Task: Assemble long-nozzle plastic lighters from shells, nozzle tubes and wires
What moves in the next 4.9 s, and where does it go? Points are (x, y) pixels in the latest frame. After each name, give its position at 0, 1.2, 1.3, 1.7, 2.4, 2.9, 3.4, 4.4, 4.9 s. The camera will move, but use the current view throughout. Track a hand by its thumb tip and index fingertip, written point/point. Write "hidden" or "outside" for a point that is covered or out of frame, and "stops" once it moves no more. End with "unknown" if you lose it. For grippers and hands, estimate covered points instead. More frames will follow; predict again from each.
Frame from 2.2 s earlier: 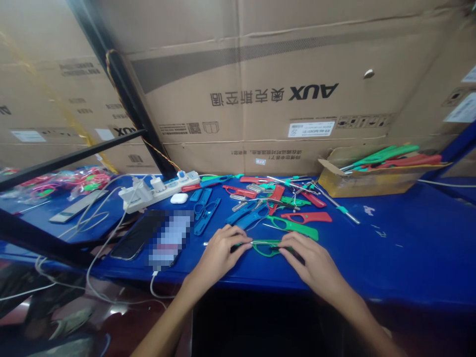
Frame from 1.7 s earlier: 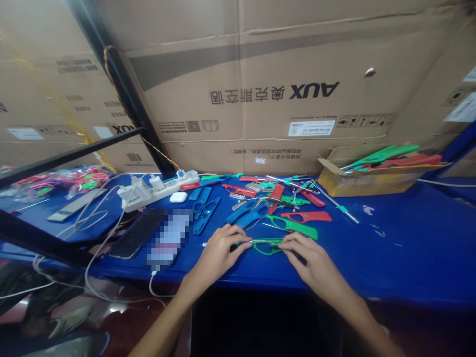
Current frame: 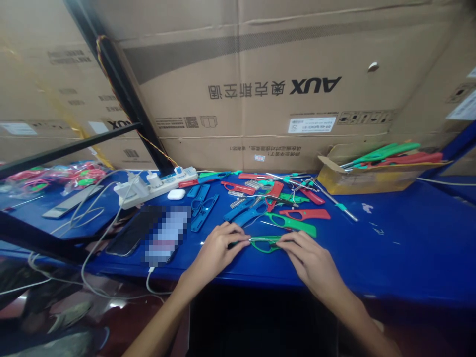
left hand: (249, 243)/(253, 241) (250, 242)/(253, 241) (250, 243)/(253, 241) (249, 244)/(253, 242) (270, 247)/(270, 242) (274, 244)/(273, 246) (275, 245)/(273, 248) (274, 244)/(276, 247) (275, 251)/(280, 244)

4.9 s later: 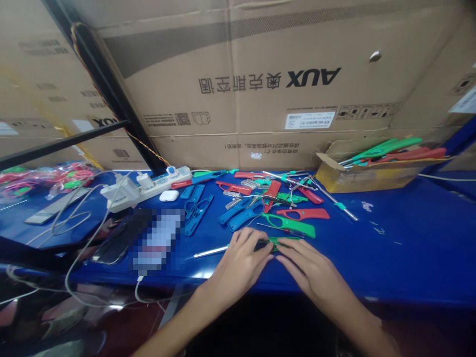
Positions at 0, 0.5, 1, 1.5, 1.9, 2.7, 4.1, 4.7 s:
green lighter shell half: (277, 242) (275, 242) (274, 244) (272, 245) (273, 246) (273, 246) (288, 244) (291, 244)
metal nozzle tube with teal collar and wire: (222, 250) (221, 250) (208, 253) (207, 254) (208, 244) (226, 244) stops
left hand: (272, 255)/(276, 247) (271, 258)/(277, 247) (259, 244)/(261, 242) (256, 238)/(256, 238) (257, 247)/(258, 240) (246, 242)/(248, 245) (246, 241)/(251, 243) (245, 240)/(252, 242)
right hand: (283, 257)/(273, 249) (285, 257)/(274, 250) (283, 258)/(275, 249) (283, 259)/(276, 251) (283, 258)/(276, 251) (283, 258)/(276, 252) (254, 266)/(245, 242) (256, 264)/(248, 244)

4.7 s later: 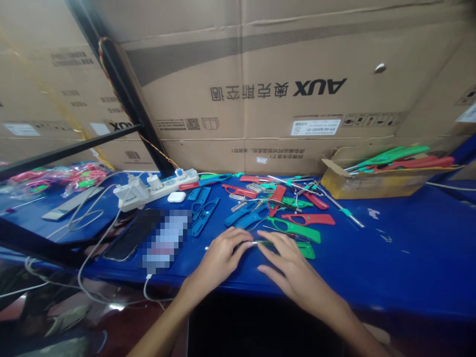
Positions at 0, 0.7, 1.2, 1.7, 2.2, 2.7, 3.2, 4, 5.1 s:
green lighter shell half: (297, 248) (296, 246) (297, 247) (297, 247) (281, 249) (276, 248) (275, 248) (280, 248) (284, 249)
metal nozzle tube with teal collar and wire: (234, 246) (233, 245) (233, 245) (238, 245) (240, 245) (217, 244) (218, 241) (218, 242) (233, 242)
left hand: (251, 242)/(258, 245) (253, 245)/(257, 246) (251, 245)/(253, 249) (251, 245)/(253, 245) (253, 247)/(259, 241) (261, 261)/(272, 247) (261, 260)/(270, 243) (261, 261)/(269, 238) (267, 192)/(265, 184)
right hand: (262, 267)/(254, 246) (262, 269)/(254, 247) (261, 268)/(253, 248) (262, 267)/(252, 246) (290, 244)/(281, 238) (280, 242)/(273, 243) (281, 244)/(271, 248) (287, 240)/(279, 239) (295, 188)/(290, 191)

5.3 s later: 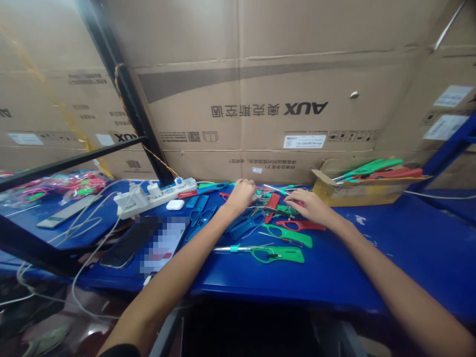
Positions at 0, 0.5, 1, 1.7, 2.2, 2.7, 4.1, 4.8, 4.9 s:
small teal trigger piece: (257, 193) (268, 243) (264, 251) (264, 252) (264, 252) (266, 253) stops
left hand: (257, 194)/(257, 195) (263, 239)/(270, 242) (256, 249)/(259, 250) (254, 247)/(251, 253) (252, 249)/(252, 254) (255, 248)/(255, 253) (257, 253)/(259, 254) stops
right hand: (287, 201)/(285, 205) (278, 253)/(287, 248) (277, 257)/(289, 252) (276, 258)/(290, 253) (276, 257)/(289, 254) (274, 257)/(288, 254) (285, 262)/(277, 263) (290, 271)/(276, 263) (290, 270)/(277, 264)

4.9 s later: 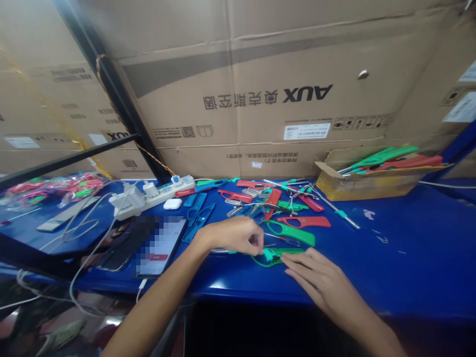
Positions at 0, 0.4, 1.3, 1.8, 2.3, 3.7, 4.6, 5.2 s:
metal nozzle tube with teal collar and wire: (225, 252) (225, 252) (225, 252) hidden hidden (250, 256) (242, 256) (208, 260)
right hand: (291, 271)/(278, 265) (294, 270)/(280, 266) (291, 271)/(278, 264) (286, 274)/(275, 263) (281, 275)/(268, 258) (282, 274)/(273, 259) (264, 282)/(257, 253) (268, 280)/(258, 252)

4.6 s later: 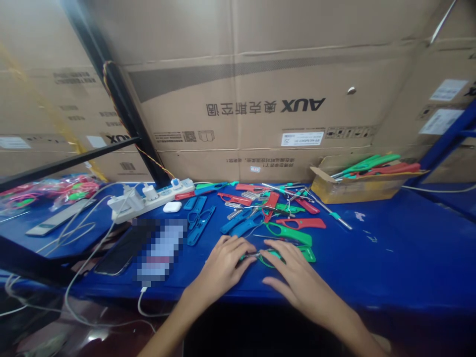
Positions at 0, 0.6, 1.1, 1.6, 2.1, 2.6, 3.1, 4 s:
metal nozzle tube with teal collar and wire: (244, 257) (211, 262) (248, 254) (243, 255) (240, 255) (210, 256) (207, 259) hidden
right hand: (265, 281)/(257, 254) (269, 279)/(259, 253) (271, 279)/(260, 262) (270, 280)/(258, 261) (291, 251)/(282, 245) (275, 258)/(275, 255) (274, 260)/(275, 254) (275, 260)/(271, 258)

